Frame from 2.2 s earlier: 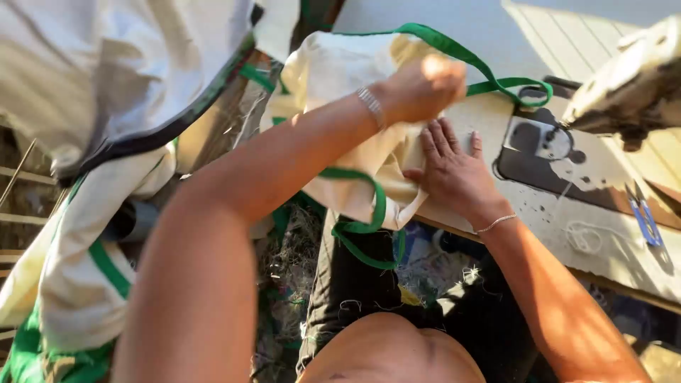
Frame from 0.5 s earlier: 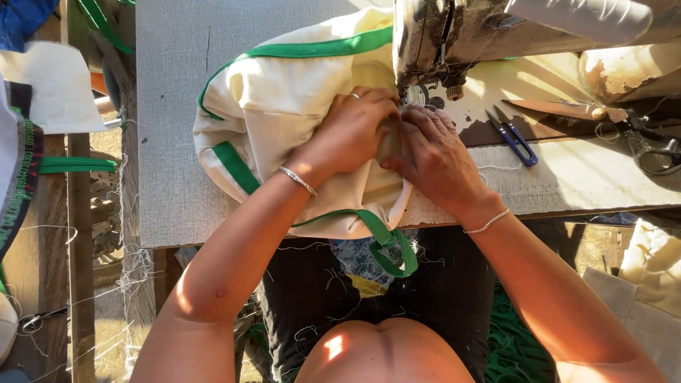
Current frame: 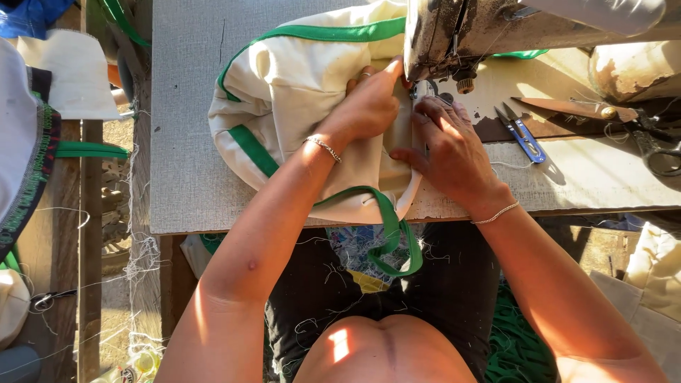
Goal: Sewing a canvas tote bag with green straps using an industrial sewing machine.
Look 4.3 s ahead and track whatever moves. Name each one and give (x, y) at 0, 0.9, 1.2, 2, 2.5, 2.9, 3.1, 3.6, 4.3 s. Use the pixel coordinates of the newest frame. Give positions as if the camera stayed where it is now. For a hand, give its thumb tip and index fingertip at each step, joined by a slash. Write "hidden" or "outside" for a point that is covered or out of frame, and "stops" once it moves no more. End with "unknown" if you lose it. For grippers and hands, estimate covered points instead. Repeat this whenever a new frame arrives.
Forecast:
cream canvas tote bag with green straps: (317, 117) (317, 105) (316, 105) (328, 153) (319, 211) (326, 201) (315, 188) (312, 199) (311, 194)
left hand: (378, 103)/(411, 73) (379, 101)/(401, 85) (382, 92)/(396, 77) (343, 290)/(315, 263) (357, 347)/(360, 351) (401, 244)/(410, 221) (345, 206)/(333, 199) (401, 225)/(386, 213) (392, 255)/(378, 237)
right hand: (394, 151)/(415, 121) (396, 145)/(418, 108) (397, 140)/(412, 102) (439, 236)/(435, 229) (462, 235)/(488, 190) (401, 293)/(394, 288) (380, 296)/(377, 292) (377, 299)/(369, 302) (384, 247)/(373, 231)

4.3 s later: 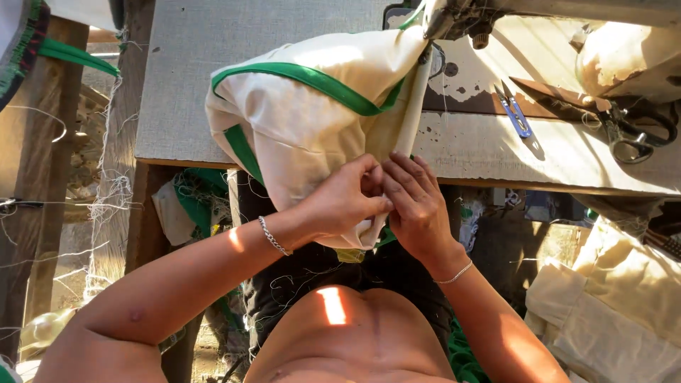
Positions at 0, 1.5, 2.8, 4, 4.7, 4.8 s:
cream canvas tote bag with green straps: (317, 128) (325, 127) (327, 132) (342, 128) (341, 105) (339, 98)
left hand: (386, 200)/(375, 182) (390, 185)/(403, 147) (396, 167)/(397, 161) (397, 189)/(420, 160) (399, 165)/(416, 142) (399, 157)/(416, 132)
right hand: (383, 186)/(375, 169) (405, 200)/(389, 192) (399, 205)/(389, 208) (440, 230)/(410, 204) (431, 194)/(409, 187) (429, 185)/(410, 176)

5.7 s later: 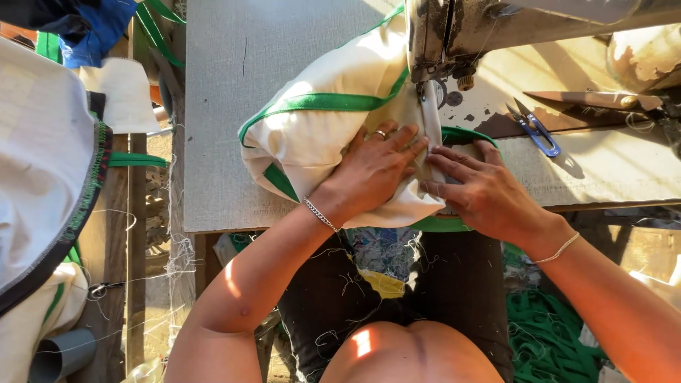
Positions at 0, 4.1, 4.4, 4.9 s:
cream canvas tote bag with green straps: (338, 128) (323, 139) stops
green fabric zipper panel: hidden outside outside (336, 282)
left hand: (415, 169)/(427, 139) outside outside (274, 287)/(272, 267)
right hand: (438, 197)/(422, 187) (303, 33)/(288, 13) outside (342, 286)/(364, 273)

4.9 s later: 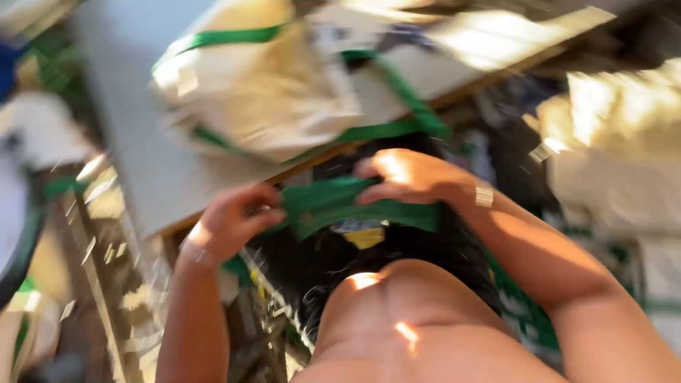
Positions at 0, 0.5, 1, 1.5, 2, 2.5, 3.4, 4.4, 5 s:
green fabric zipper panel: (346, 204) (435, 206) (436, 160) (450, 153) (444, 145) (425, 119) (426, 103) stops
left hand: (283, 220)/(279, 202) (365, 246)/(377, 154) (370, 202)/(370, 199) (360, 202)/(350, 192) (338, 209)/(332, 196) (334, 193)/(324, 186) (355, 198)/(353, 185) (363, 202)/(364, 189) (362, 206)/(362, 201)
right hand: (354, 202)/(371, 194) (408, 210)/(414, 199) (479, 140)/(492, 137) (501, 124)/(489, 109) (507, 110)/(495, 96) (490, 77)/(479, 31) (385, 171)/(395, 160) (393, 162)/(401, 163) (410, 151)/(407, 153)

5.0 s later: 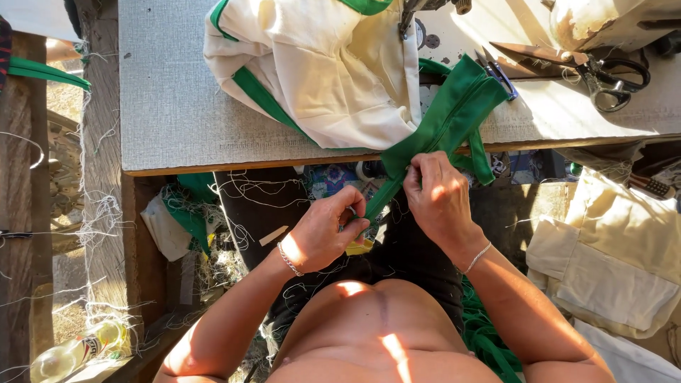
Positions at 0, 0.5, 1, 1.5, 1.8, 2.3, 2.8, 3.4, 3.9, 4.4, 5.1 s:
cream canvas tote bag with green straps: (319, 69) (319, 69) (319, 69) (319, 69) (319, 69) (308, 44) (308, 30) (303, 41) (301, 44) (309, 39) (308, 38)
green fabric zipper panel: (447, 115) (444, 127) (441, 151) (412, 220) (413, 151) (385, 112) (381, 124) (390, 123) stops
left hand: (362, 220)/(364, 216) (371, 231)/(372, 218) (371, 220)/(372, 193) (442, 137)/(438, 110) (437, 57)/(452, 63) (387, 56)/(401, 21) (390, 84)/(392, 55) (398, 81)/(400, 49) (396, 53)/(396, 55) (398, 68)/(399, 47) (389, 29)/(393, 22)
right hand: (418, 166)/(415, 168) (445, 175)/(425, 195) (412, 195)/(422, 182) (422, 247)/(415, 225) (419, 199)/(419, 176) (384, 139)/(373, 115) (401, 86)/(412, 80) (418, 74)/(410, 60) (412, 81)/(405, 63) (416, 80)/(407, 65) (425, 72)/(421, 57)

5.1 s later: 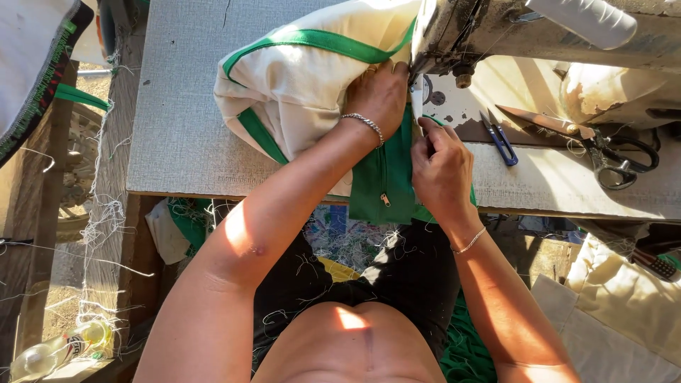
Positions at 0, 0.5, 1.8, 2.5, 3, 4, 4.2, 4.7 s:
cream canvas tote bag with green straps: (314, 87) (311, 89) (327, 74) (326, 77) (337, 96) (314, 135) stops
green fabric zipper panel: (385, 170) (386, 171) (391, 162) (391, 142) (402, 149) (394, 149) stops
left hand: (395, 84)/(400, 77) (399, 129)/(404, 104) (399, 144)/(408, 123) (362, 115)/(343, 113) (338, 170)/(363, 180) (356, 204)/(364, 175) (379, 205)/(401, 170) (385, 226)/(403, 178)
right hand: (422, 135)/(421, 118) (415, 141)/(413, 126) (406, 147)/(405, 145) (403, 225)/(422, 199) (428, 207)/(433, 195) (403, 261)/(390, 237) (382, 230)/(396, 220) (392, 231)/(390, 232)

